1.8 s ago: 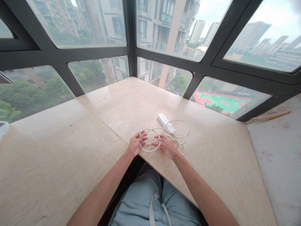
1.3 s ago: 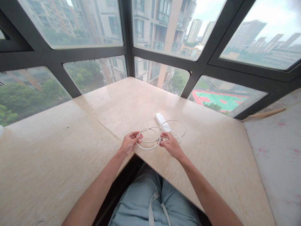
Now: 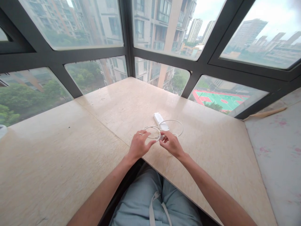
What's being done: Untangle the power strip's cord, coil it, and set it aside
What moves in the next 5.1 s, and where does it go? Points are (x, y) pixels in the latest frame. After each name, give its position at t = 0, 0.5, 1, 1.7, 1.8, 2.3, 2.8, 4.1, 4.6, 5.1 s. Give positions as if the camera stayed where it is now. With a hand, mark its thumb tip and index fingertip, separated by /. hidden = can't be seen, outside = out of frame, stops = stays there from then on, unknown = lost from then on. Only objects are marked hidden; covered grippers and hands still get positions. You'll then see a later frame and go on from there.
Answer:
white power strip with cord: (161, 122) (162, 123) (161, 124) (155, 123) (153, 122) (140, 117) (140, 117) (140, 117) (140, 119) (140, 121)
left hand: (153, 140)/(150, 134) (154, 144)/(150, 148) (141, 138)/(141, 140) (131, 129)/(128, 126) (125, 125)/(121, 123) (115, 120)/(109, 116) (185, 158)/(188, 159) (185, 160)/(187, 159) (143, 124)/(145, 113) (142, 114)/(141, 116)
right hand: (162, 140)/(159, 133) (165, 141)/(162, 135) (185, 144)/(184, 139) (186, 140)/(186, 136) (178, 136)/(179, 132) (167, 129)/(167, 124) (230, 180)/(226, 177) (241, 191)/(237, 187) (240, 193)/(236, 188) (239, 193)/(234, 187)

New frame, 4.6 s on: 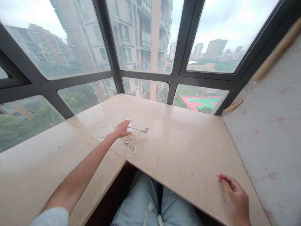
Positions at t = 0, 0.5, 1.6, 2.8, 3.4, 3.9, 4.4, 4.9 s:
white power strip with cord: (129, 129) (129, 130) (158, 138) (174, 153) (170, 139) (168, 159) stops
left hand: (131, 132)/(132, 122) (129, 123)/(128, 125) (140, 98)/(146, 102) (157, 146)/(156, 147) (149, 139)/(150, 143) (132, 134)/(133, 139) (133, 135)/(135, 138) (141, 132)/(142, 137)
right hand: (222, 179)/(220, 176) (221, 179)/(219, 176) (161, 130)/(166, 124) (172, 128)/(174, 136) (155, 142)/(154, 142) (171, 134)/(172, 135) (167, 126)/(169, 128) (148, 123)/(151, 124)

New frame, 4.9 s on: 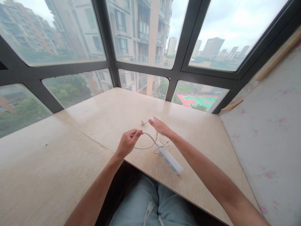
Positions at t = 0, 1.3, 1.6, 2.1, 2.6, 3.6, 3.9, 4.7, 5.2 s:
white power strip with cord: (170, 158) (163, 156) (162, 154) (156, 135) (143, 123) (147, 127) (146, 128) (142, 135) (140, 124)
left hand: (142, 130)/(142, 135) (161, 134)/(160, 124) (153, 129)/(155, 127) (143, 112)/(142, 116) (139, 92)/(138, 96) (159, 83)/(153, 90) (141, 90)/(138, 99) (142, 137)/(137, 146) (136, 131)/(135, 130)
right hand: (148, 120)/(150, 121) (171, 117)/(167, 119) (180, 100)/(179, 104) (204, 83)/(203, 96) (181, 112)/(182, 113) (160, 110)/(157, 114) (161, 113)/(157, 116) (155, 105)/(150, 112) (163, 104)/(156, 108)

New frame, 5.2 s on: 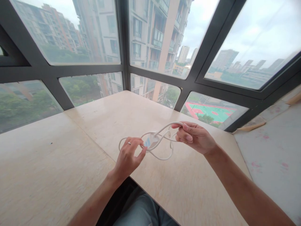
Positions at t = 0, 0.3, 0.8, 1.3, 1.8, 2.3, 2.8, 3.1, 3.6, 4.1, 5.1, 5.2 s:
white power strip with cord: (151, 141) (157, 146) (158, 146) (157, 159) (164, 156) (164, 155) (154, 144) (154, 139) (160, 154) (192, 174) (204, 175) (204, 178)
left hand: (145, 148)/(145, 147) (147, 142)/(146, 135) (151, 143)/(156, 143) (154, 145)/(155, 148) (156, 154)/(156, 157) (166, 162)/(162, 143) (161, 144)/(155, 134) (160, 130)/(155, 123) (166, 130)/(162, 132) (153, 147)/(150, 140) (139, 166)/(143, 167) (146, 168)/(147, 162)
right hand: (182, 125)/(172, 127) (184, 130)/(174, 133) (182, 158)/(172, 160) (180, 139)/(173, 143) (183, 124)/(182, 125) (180, 125)/(176, 127) (177, 131)/(171, 127) (168, 142)/(164, 133) (172, 153)/(167, 136) (184, 173)/(186, 146) (200, 177)/(194, 146) (199, 178)/(193, 147)

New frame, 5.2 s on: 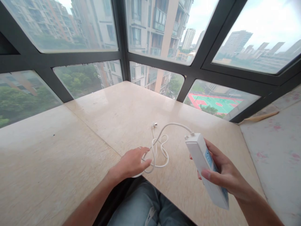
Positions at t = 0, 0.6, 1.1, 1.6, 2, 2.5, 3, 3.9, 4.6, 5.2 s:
white power strip with cord: (207, 169) (211, 167) (176, 159) (170, 152) (171, 165) (176, 155) (179, 163) (131, 149) (147, 117) (153, 125)
left hand: (145, 159)/(147, 152) (150, 156)/(146, 155) (170, 157)/(171, 147) (159, 147)/(174, 131) (160, 146)/(168, 133) (143, 142)/(147, 139) (148, 141)/(150, 143) (134, 134)/(132, 133) (153, 102)/(146, 99) (155, 112)/(152, 111)
right hand: (202, 170)/(196, 138) (205, 172)/(194, 143) (177, 165)/(163, 150) (159, 144)/(159, 146) (173, 175)/(153, 160) (173, 156)/(160, 145) (190, 170)/(162, 154) (158, 158)/(149, 158) (148, 178)/(144, 181) (164, 152)/(165, 146)

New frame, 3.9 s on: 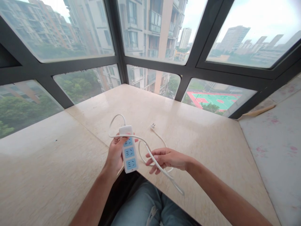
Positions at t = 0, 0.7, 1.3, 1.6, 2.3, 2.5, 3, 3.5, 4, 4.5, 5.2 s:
white power strip with cord: (129, 149) (141, 118) (150, 126) (131, 127) (134, 133) (134, 134) (134, 134) (126, 132) (129, 141) (125, 145) (124, 141)
left hand: (131, 135)/(129, 134) (146, 103)/(140, 101) (151, 113)/(148, 111) (128, 119)/(126, 117) (131, 127)/(129, 125) (131, 130)/(128, 128) (126, 146)/(126, 141) (158, 132)/(154, 125) (132, 141)/(137, 133) (110, 150)/(117, 145) (107, 147)/(113, 143)
right hand: (154, 157)/(147, 157) (145, 177)/(142, 179) (163, 152)/(164, 145) (168, 145)/(165, 146) (176, 142)/(172, 143) (182, 145)/(180, 145) (186, 147)/(186, 144) (161, 160)/(157, 159) (152, 176)/(148, 172) (157, 199)/(157, 198) (208, 179)/(197, 169)

